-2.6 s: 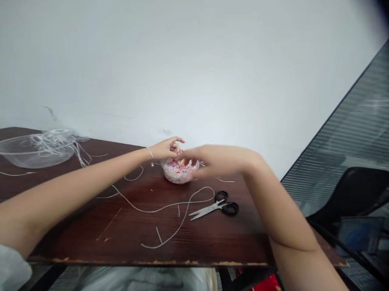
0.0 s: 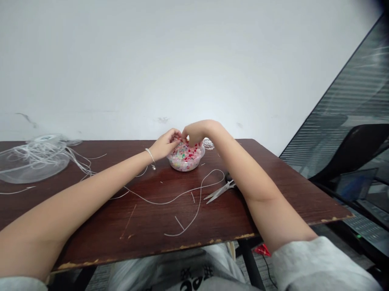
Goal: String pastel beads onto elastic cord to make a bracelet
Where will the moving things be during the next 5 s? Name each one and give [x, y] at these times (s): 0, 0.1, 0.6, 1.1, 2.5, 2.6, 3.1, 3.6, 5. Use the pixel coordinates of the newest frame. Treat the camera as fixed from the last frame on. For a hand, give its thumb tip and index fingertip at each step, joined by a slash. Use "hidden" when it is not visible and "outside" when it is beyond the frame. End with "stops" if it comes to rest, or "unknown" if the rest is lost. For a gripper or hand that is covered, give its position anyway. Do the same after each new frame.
bunch of colorful beaded bracelets: [187, 148] [187, 145] [186, 134] [168, 126] [165, 136] [165, 140] [161, 132] [152, 122] [171, 140]
left hand: [181, 142]/[182, 137] [181, 142]/[182, 137] [179, 136]/[176, 128] [158, 113]/[156, 101] [166, 124]/[169, 112] [168, 122]/[169, 112] [153, 103]/[157, 102] [133, 80]/[143, 88] [161, 111]/[169, 114]
right hand: [194, 148]/[188, 148] [193, 142]/[187, 142] [191, 121]/[184, 120] [180, 116]/[174, 113] [171, 122]/[167, 118] [170, 121]/[169, 119] [188, 146]/[183, 143] [187, 158]/[186, 156] [181, 130]/[179, 129]

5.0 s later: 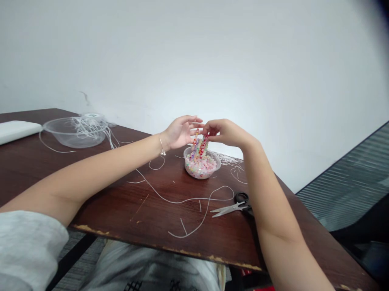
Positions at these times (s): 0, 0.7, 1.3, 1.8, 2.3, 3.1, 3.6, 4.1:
bunch of colorful beaded bracelets: [199, 145] [199, 146] [178, 114] [182, 141] [188, 146] [191, 154] [190, 147] [186, 136]
left hand: [197, 118]/[201, 122] [193, 115]/[201, 120] [169, 76]/[180, 77] [194, 113]/[195, 116] [196, 108]/[203, 117] [198, 107]/[207, 121] [191, 106]/[197, 117] [179, 99]/[185, 105]
right hand: [207, 139]/[206, 137] [209, 139]/[205, 135] [207, 167]/[209, 165] [212, 144]/[210, 144] [198, 133]/[195, 135] [198, 137]/[198, 138] [210, 136]/[207, 136] [201, 141]/[200, 141]

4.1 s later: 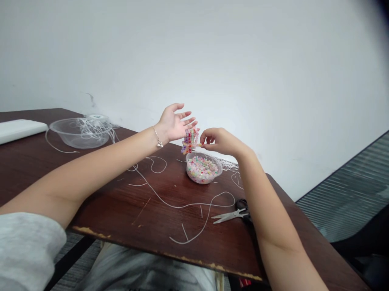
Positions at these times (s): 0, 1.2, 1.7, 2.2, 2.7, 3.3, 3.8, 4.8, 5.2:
bunch of colorful beaded bracelets: [190, 141] [191, 147] [178, 135] [170, 141] [170, 133] [188, 137] [195, 137] [194, 143] [194, 138]
left hand: [185, 105]/[190, 111] [196, 109]/[202, 118] [187, 125]/[191, 111] [171, 140]/[184, 145] [172, 127]/[174, 131] [200, 123]/[199, 121] [196, 124]/[203, 122] [195, 134]/[218, 119] [196, 129]/[215, 116]
right hand: [204, 146]/[203, 146] [202, 134]/[198, 131] [211, 128]/[210, 119] [228, 130]/[232, 106] [222, 134]/[224, 115] [225, 124]/[220, 124] [203, 135]/[210, 140] [212, 137]/[215, 142] [205, 138]/[208, 144]

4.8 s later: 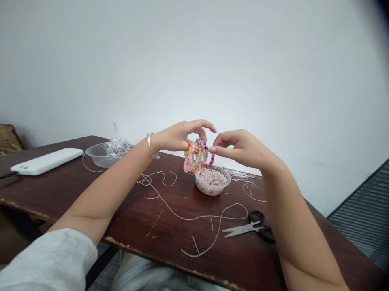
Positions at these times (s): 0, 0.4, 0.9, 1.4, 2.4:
bunch of colorful beaded bracelets: [197, 157] [197, 152] [194, 147] [186, 156] hidden
left hand: [198, 148]/[216, 134] [198, 143]/[213, 131] [196, 135]/[203, 136] [182, 149]/[189, 150] unknown
right hand: [211, 151]/[215, 154] [206, 152]/[210, 156] [208, 164]/[205, 157] [217, 160]/[212, 153] [220, 162]/[215, 154]

